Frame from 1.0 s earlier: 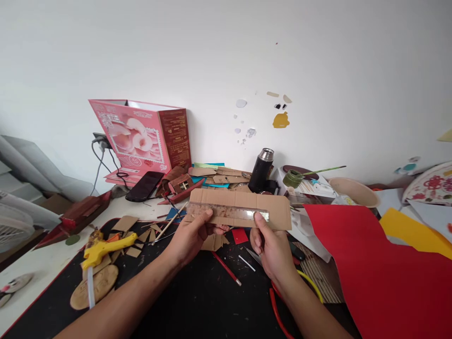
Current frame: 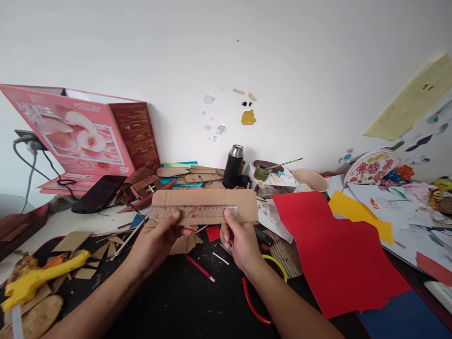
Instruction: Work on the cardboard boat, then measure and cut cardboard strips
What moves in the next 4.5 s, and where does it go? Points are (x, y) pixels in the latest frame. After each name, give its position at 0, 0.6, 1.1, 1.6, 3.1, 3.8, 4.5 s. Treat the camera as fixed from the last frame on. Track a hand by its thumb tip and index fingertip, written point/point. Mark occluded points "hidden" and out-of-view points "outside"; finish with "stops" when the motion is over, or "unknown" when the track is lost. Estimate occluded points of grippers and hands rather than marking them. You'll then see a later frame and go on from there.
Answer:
left hand: (184, 212)/(185, 206) (184, 212)/(185, 201) (184, 212)/(186, 207) (183, 212)/(186, 207) (182, 211)/(183, 205) (183, 210)/(182, 193) (181, 212)/(184, 205)

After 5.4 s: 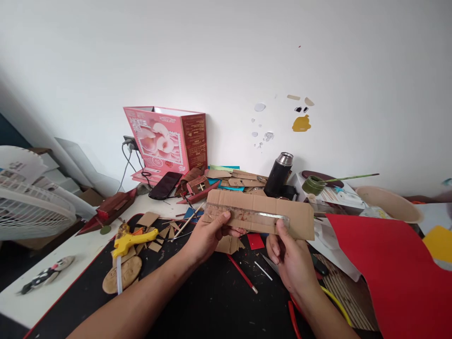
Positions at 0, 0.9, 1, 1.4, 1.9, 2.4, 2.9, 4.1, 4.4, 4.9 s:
brown cardboard strip: (259, 214) (249, 208) (250, 208) (248, 206) (252, 210) (252, 210) (249, 209) (252, 212) (252, 211) (256, 213)
clear plastic ruler: (247, 218) (240, 212) (240, 212) (238, 209) (241, 213) (241, 215) (239, 212) (242, 215) stops
left hand: (233, 213)/(236, 210) (231, 211)/(227, 205) (232, 212)/(228, 202) (229, 209)/(225, 201) (229, 209)/(230, 206) (230, 210)/(229, 204) (230, 211)/(228, 205) (234, 213)/(230, 205) (232, 212)/(231, 202) (233, 212)/(233, 208)

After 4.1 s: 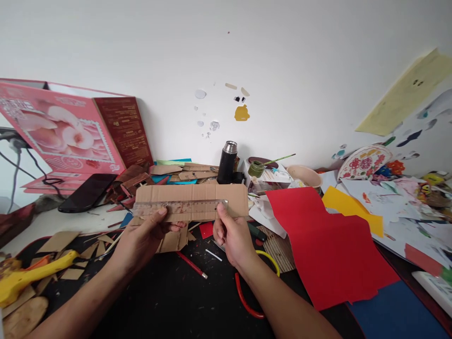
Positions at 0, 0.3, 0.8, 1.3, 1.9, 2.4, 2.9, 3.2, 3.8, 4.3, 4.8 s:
brown cardboard strip: (191, 202) (193, 202) (196, 202) (194, 202) (193, 203) (195, 202) (194, 203) (196, 203) (197, 203) (191, 202) (171, 187)
clear plastic ruler: (181, 208) (181, 207) (184, 209) (183, 207) (182, 208) (185, 207) (183, 209) (184, 209) (185, 210) (181, 209) (162, 193)
left hand: (170, 208)/(170, 200) (169, 207)/(171, 197) (166, 207)/(173, 203) (168, 209)/(173, 203) (171, 208)/(174, 196) (166, 211)/(174, 194) (172, 209)/(175, 202) (173, 209)/(176, 197) (173, 209)/(176, 203) (172, 208)/(171, 198) (155, 197)/(150, 195)
right hand: (219, 201)/(223, 232) (218, 202)/(226, 233) (216, 201)/(227, 231) (218, 202)/(227, 231) (217, 201)/(229, 231) (218, 201)/(229, 229) (216, 202)/(228, 229) (216, 202)/(229, 232) (216, 201)/(229, 230) (217, 202)/(223, 232) (223, 196)/(225, 214)

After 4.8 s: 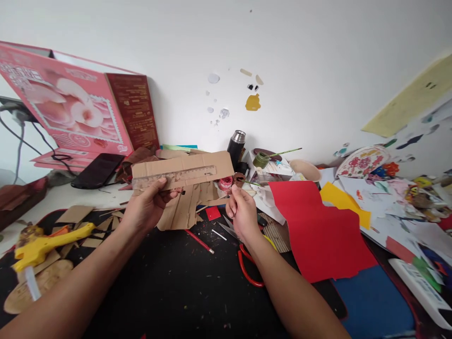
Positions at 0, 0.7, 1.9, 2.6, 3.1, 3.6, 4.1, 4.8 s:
brown cardboard strip: (183, 171) (185, 174) (188, 177) (185, 170) (194, 181) (201, 184) (204, 185) (205, 186)
clear plastic ruler: (175, 176) (178, 179) (180, 183) (176, 177) (185, 186) (192, 190) stops
red pencil: (200, 242) (200, 242) (224, 263) (224, 212) (223, 198) (235, 202) (239, 203) (239, 206)
left hand: (169, 179)/(164, 177) (172, 180)/(169, 178) (174, 184)/(172, 181) (167, 180)/(162, 176) (178, 186)/(175, 182) (186, 189)/(183, 178) (186, 189)/(185, 176) (189, 196)/(196, 196)
right hand: (233, 183)/(233, 200) (208, 247)/(211, 240) (211, 253)/(217, 257) (213, 208)/(210, 210) (221, 181)/(213, 200) (225, 186)/(229, 214) stops

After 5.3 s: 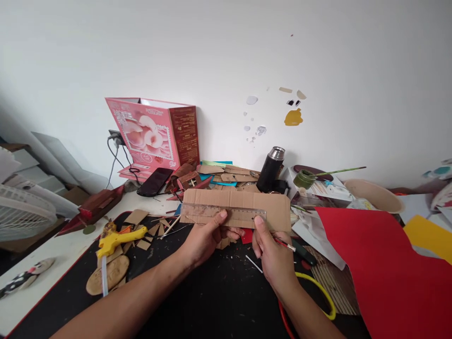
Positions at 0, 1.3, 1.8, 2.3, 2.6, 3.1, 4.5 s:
red pencil: (276, 240) (270, 236) (271, 235) (276, 236) (272, 234) (266, 235) (272, 231)
left hand: (231, 211)/(237, 213) (231, 210)/(230, 207) (232, 213)/(231, 209) (233, 212)/(237, 210) (231, 211)/(238, 208) (230, 212)/(232, 208) (219, 203)/(225, 198)
right hand: (257, 216)/(262, 254) (260, 215)/(261, 248) (259, 214)/(266, 252) (259, 214)/(269, 250) (260, 215)/(265, 249) (257, 217)/(259, 251) (263, 212)/(272, 246)

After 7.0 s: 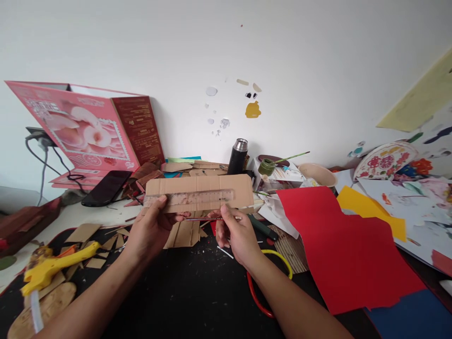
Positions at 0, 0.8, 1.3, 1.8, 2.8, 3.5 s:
brown cardboard strip: (199, 193) (205, 200) (192, 193) (140, 188) (199, 253) (201, 265)
clear plastic ruler: (189, 198) (197, 208) (185, 208) (161, 263) (221, 206) (219, 216)
red pencil: (213, 218) (215, 217) (212, 221) (198, 230) (250, 195) (222, 220)
left hand: (171, 196)/(169, 190) (174, 204)/(178, 187) (147, 186)/(159, 179) (87, 176)/(78, 175) (186, 216)/(189, 204) (199, 222)/(201, 214)
right hand: (223, 203)/(210, 220) (225, 202)/(223, 223) (211, 214)/(212, 232) (207, 221)/(208, 236) (244, 191)/(247, 210) (215, 211)/(217, 227)

